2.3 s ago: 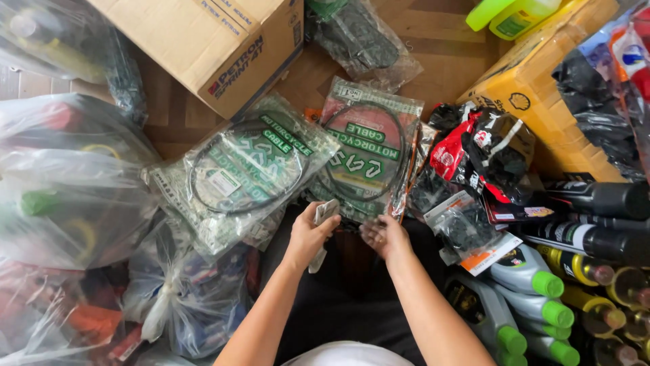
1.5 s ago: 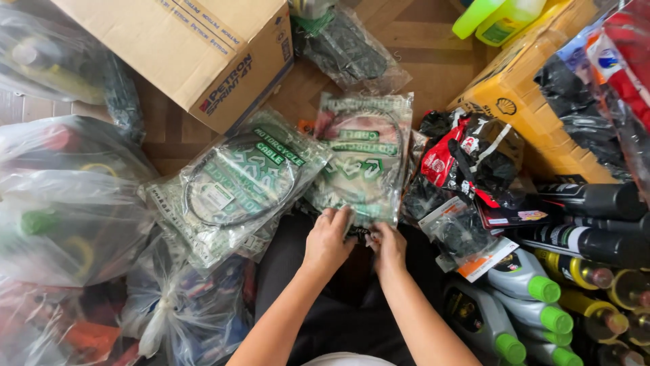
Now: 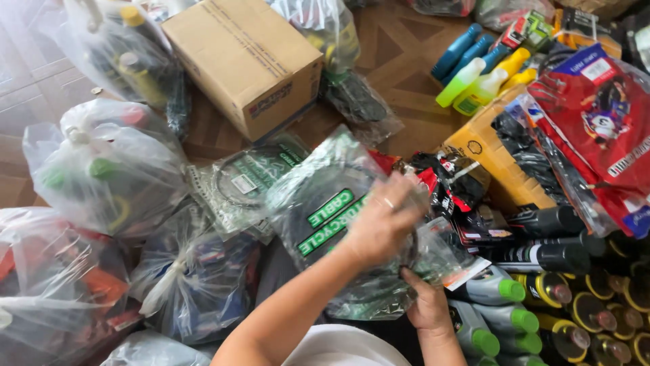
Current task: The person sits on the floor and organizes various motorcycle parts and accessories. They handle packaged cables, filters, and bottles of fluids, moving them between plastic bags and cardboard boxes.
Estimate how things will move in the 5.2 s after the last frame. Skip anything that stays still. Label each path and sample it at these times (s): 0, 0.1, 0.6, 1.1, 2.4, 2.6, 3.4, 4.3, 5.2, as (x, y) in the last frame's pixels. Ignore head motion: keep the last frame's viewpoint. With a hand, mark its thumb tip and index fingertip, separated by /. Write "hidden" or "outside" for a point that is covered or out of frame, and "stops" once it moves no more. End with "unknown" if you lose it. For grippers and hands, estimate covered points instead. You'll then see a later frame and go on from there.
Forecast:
white wiping rag: (412, 183) (438, 234) (388, 253) (339, 271) (294, 232) (298, 231) (357, 242) (366, 159) (321, 232)
green-label motorcycle cable pack: (337, 219) (369, 217) (369, 223) (375, 218) (265, 168) stops
red and black MBI cable pack: hidden hidden hidden hidden (352, 194) (350, 194) (384, 203) (373, 212) (410, 205)
left hand: (402, 229)/(426, 204) (411, 262)/(438, 241) (301, 142)/(368, 134) (348, 243)/(368, 233) (284, 207)/(290, 212) (294, 210)/(299, 211) (409, 261)/(420, 233) (353, 189)/(369, 170) (293, 195)/(324, 185)
right hand: (406, 272)/(412, 248) (423, 268)/(431, 243) (434, 269)/(425, 258) (429, 255)/(421, 247) (349, 237)/(351, 242) (348, 240)/(348, 241) (431, 229)/(404, 229) (410, 271)/(412, 243) (446, 258)/(440, 245)

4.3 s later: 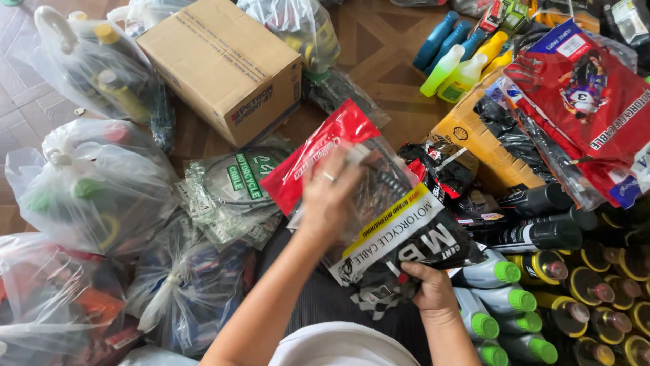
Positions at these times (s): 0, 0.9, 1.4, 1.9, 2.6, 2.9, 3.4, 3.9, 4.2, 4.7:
white wiping rag: (354, 156) (315, 231) (334, 278) (286, 224) (306, 202) (316, 199) (309, 174) (321, 209) (373, 181) hidden
red and black MBI cable pack: (368, 208) (404, 200) (344, 220) (246, 187) (256, 168) stops
orange and clear cable pack: (352, 146) (352, 146) (352, 146) (352, 146) (345, 144) (347, 146) (349, 140) (387, 208) (363, 239) (366, 230)
left hand: (344, 187)/(358, 167) (285, 195)/(316, 185) (347, 248)/(352, 237) (272, 198)/(279, 200) (286, 186)/(303, 184) (306, 197)/(310, 182) (302, 158)/(305, 159) (356, 215)/(374, 184) (369, 208)/(379, 180) (278, 157)/(296, 145)
right hand: (406, 266)/(408, 238) (444, 252)/(437, 239) (409, 233)/(395, 228) (378, 231)/(371, 232) (354, 208)/(361, 209) (348, 200)/(358, 202) (378, 197)/(377, 192) (409, 240)/(406, 226) (389, 252)/(383, 235) (418, 239)/(412, 230)

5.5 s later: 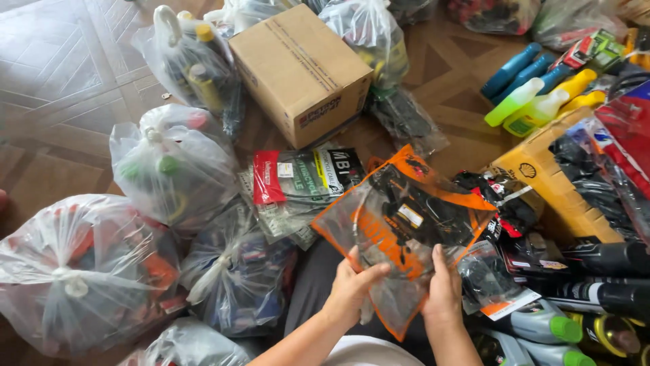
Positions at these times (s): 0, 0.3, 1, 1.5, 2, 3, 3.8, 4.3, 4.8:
white wiping rag: hidden hidden hidden (359, 223) (346, 243) (386, 175) hidden hidden (350, 289)
orange and clear cable pack: (404, 234) (342, 166) (299, 179) stops
orange and clear cable pack: (387, 203) (387, 203) (387, 203) (378, 199) (404, 203) (407, 257) (393, 243) (398, 232) (367, 233)
left hand: (367, 262)/(380, 242) (307, 195)/(304, 188) (265, 180)/(244, 160) (364, 226)/(361, 215) (389, 260)/(395, 240) (378, 182)/(381, 158) (335, 173)/(345, 157) (342, 231)/(396, 233) (356, 255)/(351, 237)
right hand: (438, 246)/(419, 244) (399, 247)/(387, 245) (407, 253)/(401, 248) (388, 245)/(401, 240) (408, 255)/(407, 252) (443, 308)/(430, 279) (452, 286)/(458, 245) (424, 266)/(412, 259) (395, 271)/(386, 265)

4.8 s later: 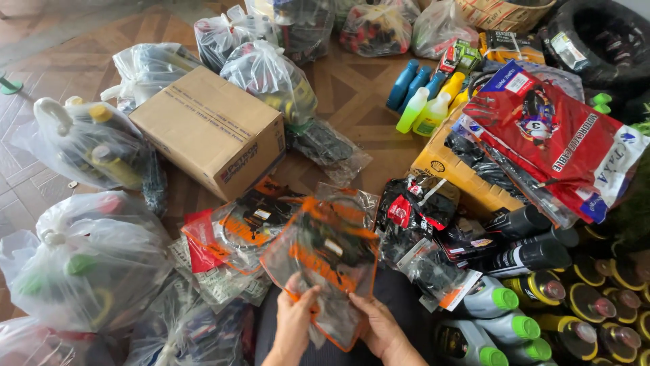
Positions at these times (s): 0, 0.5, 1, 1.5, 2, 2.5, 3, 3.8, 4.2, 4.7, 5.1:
white wiping rag: (315, 325) (255, 287) (203, 255) (279, 238) (326, 284) (322, 284) (359, 252) (369, 247) (355, 250) (337, 253) hidden
orange and clear cable pack: (325, 262) (253, 243) (257, 229) stops
orange and clear cable pack: (350, 203) (350, 203) (330, 191) (334, 193) (338, 198) (329, 184) (317, 172) (345, 250) (379, 257) (345, 246) (312, 250)
left hand: (315, 288)/(308, 271) (227, 261)/(225, 254) (213, 251)/(203, 246) (285, 234)/(277, 222) (328, 282)/(330, 263) (323, 278)/(325, 267) (374, 277)/(369, 249) (376, 275)/(377, 246) (316, 260)/(319, 250) (273, 231)/(320, 202) (273, 255)/(299, 226)
right hand: (357, 295)/(349, 291) (384, 282)/(381, 281) (377, 254)/(377, 258) (362, 260)/(362, 264) (349, 264)/(353, 270) (344, 259)/(342, 263) (383, 265)/(383, 251) (380, 282)/(379, 255) (405, 277)/(400, 258) (369, 283)/(371, 259) (362, 283)/(368, 260)

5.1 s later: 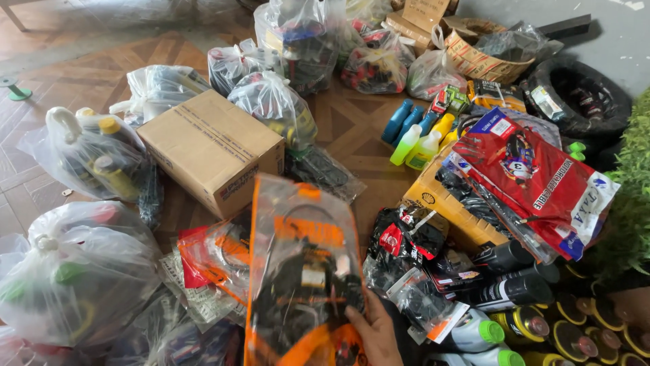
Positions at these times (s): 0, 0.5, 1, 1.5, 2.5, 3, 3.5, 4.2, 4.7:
red and black MBI cable pack: (192, 258) (192, 258) (192, 258) (192, 258) (199, 232) (254, 234) (347, 224) (521, 121) (509, 125)
orange and clear cable pack: (305, 280) (346, 269) (328, 267) (249, 253) (258, 272) (291, 294) (383, 298) (516, 193) (533, 162)
stack of green-label cable packs: (206, 302) (206, 302) (206, 302) (206, 302) (233, 304) (229, 255) (329, 218) (451, 171) (462, 137)
left hand: (259, 281)/(287, 252) (289, 296)/(334, 282) (318, 299)/(321, 284) (205, 266)/(203, 257) (211, 259)/(202, 273) (240, 282)/(245, 288) (342, 278)/(343, 273) (494, 144)/(474, 135) (523, 154)/(528, 142)
right hand: (347, 312)/(355, 288) (374, 303)/(375, 294) (354, 312)/(355, 301) (327, 278)/(326, 275) (283, 241)/(291, 255) (334, 277)/(329, 279) (460, 337)/(456, 321) (570, 205)/(575, 208) (523, 179)/(554, 151)

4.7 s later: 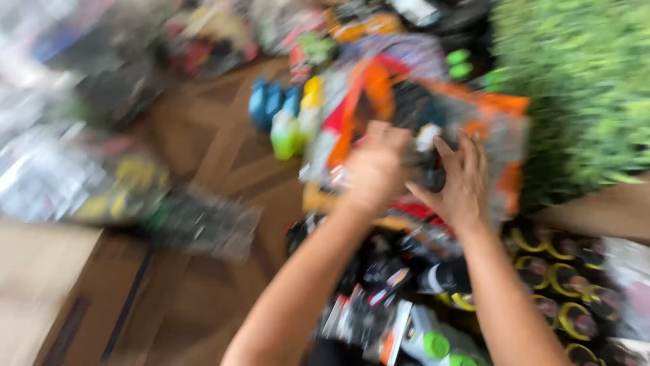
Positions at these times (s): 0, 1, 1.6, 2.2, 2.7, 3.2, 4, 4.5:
white wiping rag: hidden (238, 333) (227, 265) outside outside outside hidden hidden
red and black MBI cable pack: (390, 94) (360, 126) (360, 126) (360, 126) hidden hidden hidden hidden
orange and clear cable pack: (432, 137) (418, 157) stops
green air filter in clear bag: (201, 224) (201, 224) (208, 227) outside outside outside outside outside
left hand: (406, 159)/(406, 141) (240, 312)/(241, 298) (210, 253)/(216, 249) outside outside outside outside outside
right hand: (420, 182)/(445, 139) (244, 365)/(253, 318) (298, 326)/(298, 323) outside/(259, 364) outside outside outside outside

